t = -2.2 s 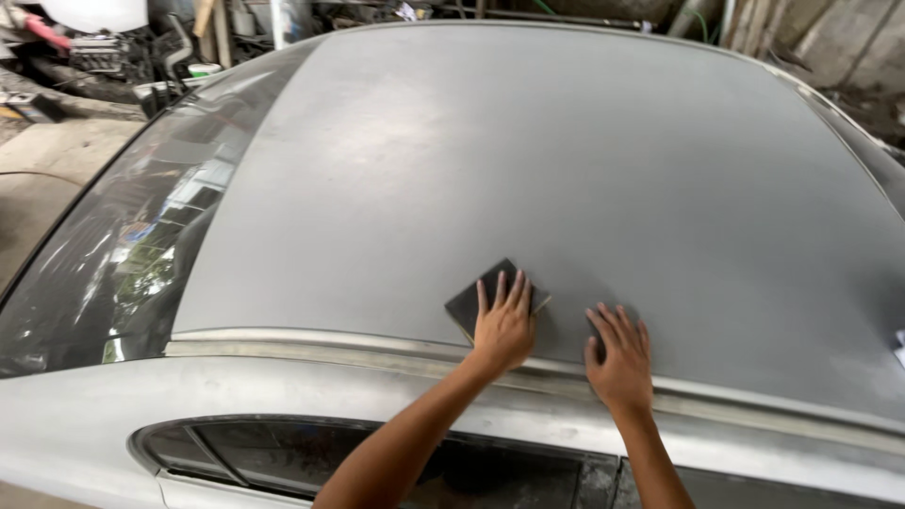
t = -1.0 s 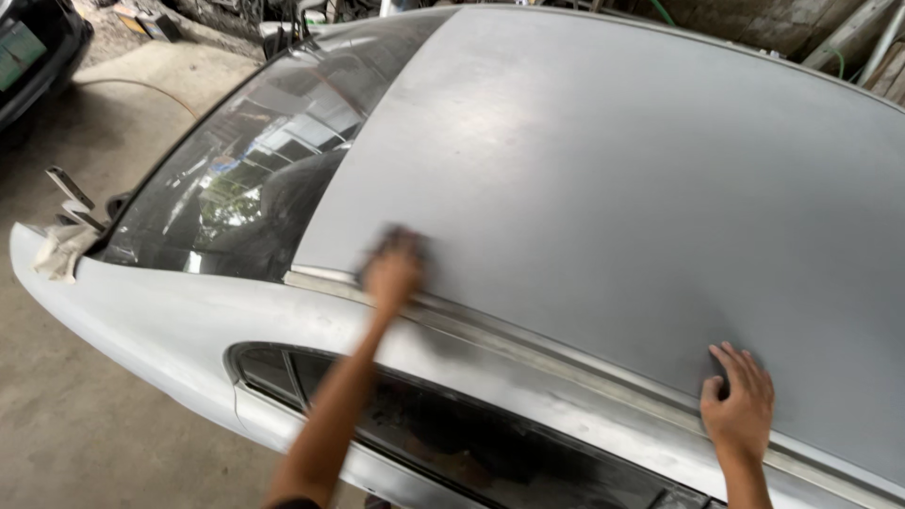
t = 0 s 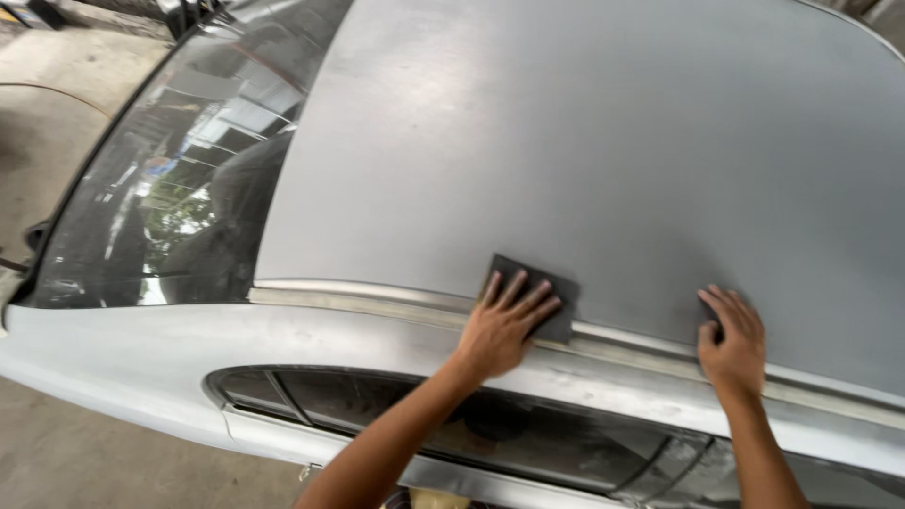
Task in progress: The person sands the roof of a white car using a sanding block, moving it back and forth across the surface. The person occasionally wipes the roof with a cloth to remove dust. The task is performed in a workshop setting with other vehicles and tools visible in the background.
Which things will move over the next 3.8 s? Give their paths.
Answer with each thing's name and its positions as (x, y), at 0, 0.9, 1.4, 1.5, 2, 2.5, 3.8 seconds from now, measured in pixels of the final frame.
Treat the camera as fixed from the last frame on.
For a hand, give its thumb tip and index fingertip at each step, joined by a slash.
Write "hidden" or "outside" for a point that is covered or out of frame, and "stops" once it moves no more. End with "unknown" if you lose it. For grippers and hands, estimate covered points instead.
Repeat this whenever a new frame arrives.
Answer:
dark sanding block: (529, 298) (452, 210) (481, 196) (582, 255) (564, 220) (547, 216) (339, 103)
left hand: (500, 314)/(521, 284) (464, 235)/(480, 203) (485, 223)/(494, 191) (539, 260)/(552, 233) (544, 232)/(554, 204) (515, 223)/(528, 193) (380, 91)/(377, 75)
right hand: (709, 322)/(706, 292) (719, 333)/(711, 304) (711, 332)/(710, 301) (699, 329)/(703, 301) (635, 279)/(647, 246) (630, 275)/(639, 238) (648, 302)/(655, 263)

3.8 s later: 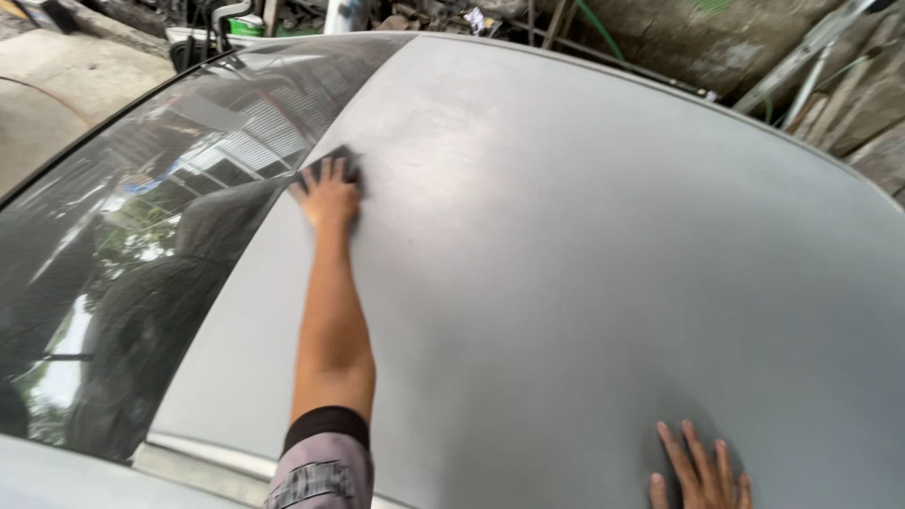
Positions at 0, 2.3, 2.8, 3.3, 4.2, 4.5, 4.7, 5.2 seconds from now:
dark sanding block: (328, 181) outside outside outside (469, 484) (460, 497) (481, 489) (473, 459)
pale lavender cloth: hidden hidden (502, 295) (546, 360) (484, 164) (269, 244) (435, 270) (341, 274)
left hand: (378, 176)/(378, 157) outside outside outside outside/(487, 496) outside/(482, 495) outside/(484, 497) (535, 433)/(554, 411)
right hand: (656, 474)/(668, 428) outside (522, 376)/(513, 350) (605, 417)/(601, 386) (448, 196)/(449, 174) (302, 279)/(291, 258) (490, 307)/(486, 279) unknown

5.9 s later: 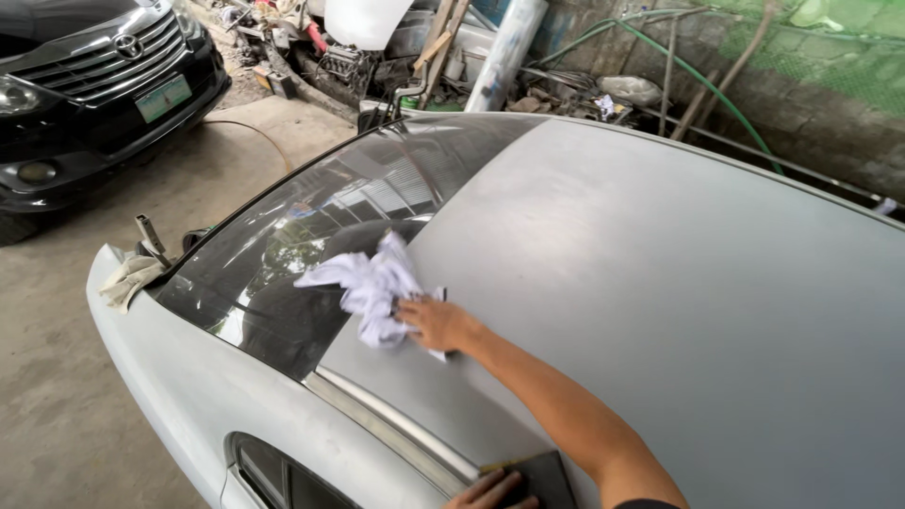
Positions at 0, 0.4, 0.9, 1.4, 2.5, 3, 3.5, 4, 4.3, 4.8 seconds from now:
dark sanding block: (530, 484) (532, 506) (549, 439) (616, 467) (527, 444) outside outside outside outside outside
pale lavender cloth: (371, 288) (709, 304) (724, 496) (474, 397) (375, 350) hidden hidden hidden hidden hidden
left hand: (525, 507)/(547, 500) outside/(535, 505) (518, 455)/(546, 426) outside/(612, 491) (362, 359)/(385, 323) outside/(565, 478) outside outside outside outside
right hand: (414, 329)/(402, 308) (698, 349)/(707, 327) (619, 500)/(641, 463) (585, 502)/(603, 458) (554, 480)/(578, 459) outside outside outside outside outside

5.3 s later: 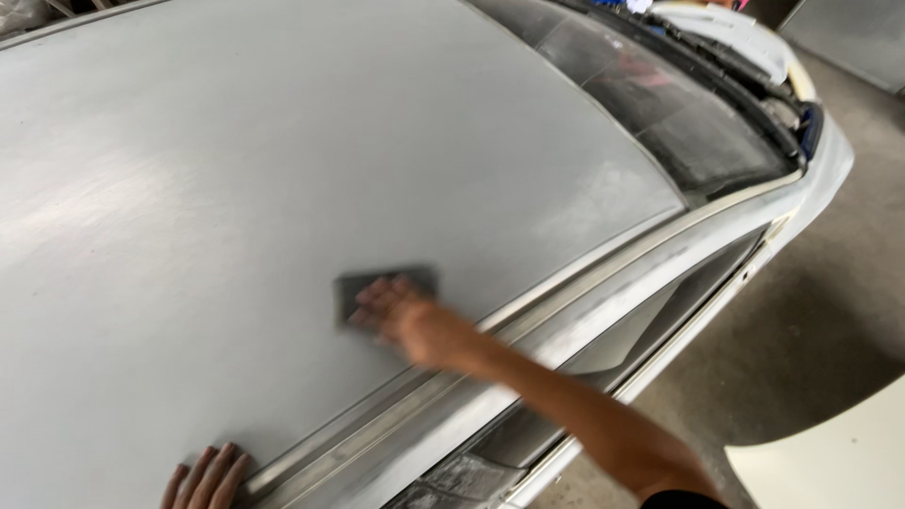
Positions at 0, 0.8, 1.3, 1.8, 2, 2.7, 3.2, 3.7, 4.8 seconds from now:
dark sanding block: (386, 298) (503, 205) (461, 230) (409, 216) (358, 265) (537, 163) (503, 134) (462, 133) (393, 149)
left hand: (250, 479)/(242, 453) (242, 476)/(243, 453) (246, 472)/(246, 444) (243, 466)/(245, 432) (240, 465)/(236, 432) (314, 385)/(304, 333) (314, 378)/(315, 332) (312, 382)/(320, 332) (310, 385)/(322, 332)
right hand: (418, 300)/(400, 275) (487, 240)/(477, 213) (460, 268)/(444, 243) (400, 260)/(396, 230) (360, 297)/(354, 276) (447, 173)/(461, 148) (432, 143)/(446, 120) (399, 139)/(411, 123) (339, 185)/(345, 157)

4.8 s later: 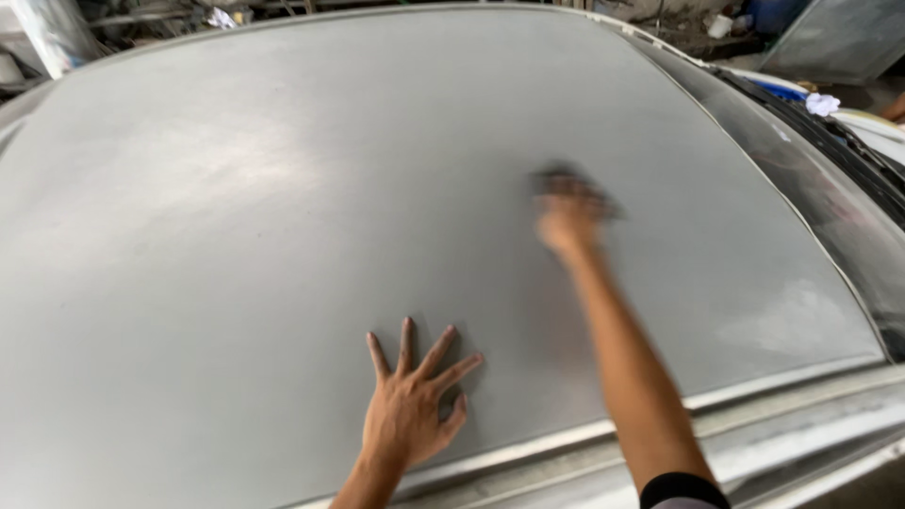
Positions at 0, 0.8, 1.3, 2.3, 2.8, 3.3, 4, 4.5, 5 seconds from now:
dark sanding block: (573, 194) (422, 243) (382, 311) (415, 219) (317, 166) (354, 214) (303, 220) (97, 181) (386, 323)
left hand: (458, 397)/(480, 350) (436, 360)/(434, 324) (386, 330)/(403, 273) (389, 212)/(394, 187) (326, 157)/(325, 145) (354, 213)/(335, 176) (332, 237)/(325, 204) (142, 168)/(98, 136) (408, 338)/(410, 290)
right hand: (510, 212)/(521, 188) (401, 284)/(385, 260) (421, 335)/(418, 299) (441, 349)/(426, 307) (443, 347)/(429, 308) (442, 338)/(428, 301) (439, 337)/(427, 299) (444, 347)/(424, 307) (448, 352)/(435, 300)

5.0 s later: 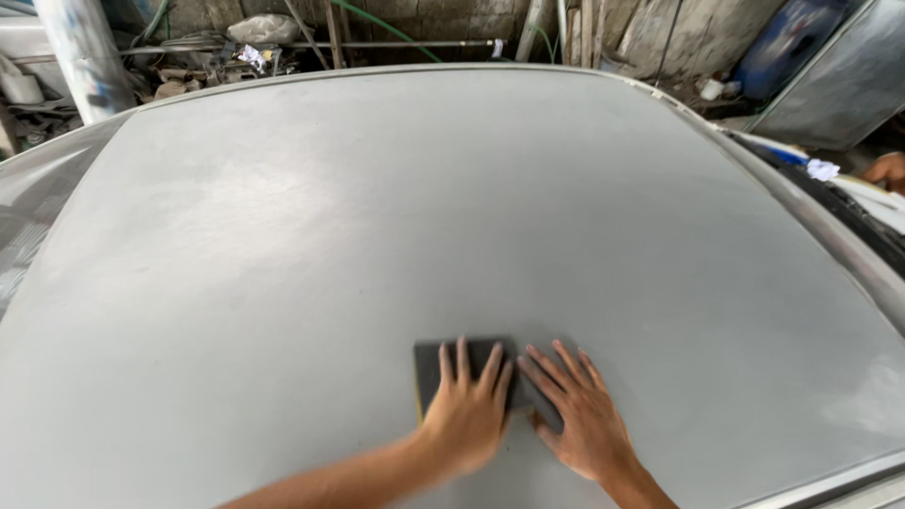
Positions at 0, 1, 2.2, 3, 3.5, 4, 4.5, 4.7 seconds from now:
dark sanding block: (465, 378) (474, 284) (324, 201) (510, 272) (470, 307) (453, 325) (411, 296) (153, 280)
left hand: (489, 394)/(488, 344) (454, 295)/(456, 270) (386, 193)/(372, 173) (487, 270)/(496, 240) (456, 318)/(467, 284) (429, 336)/(446, 303) (379, 314)/(388, 300) (244, 265)/(248, 250)
right hand: (532, 411)/(519, 356) (528, 404)/(522, 348) (527, 411)/(521, 351) (526, 401)/(523, 346) (528, 383)/(527, 334) stops

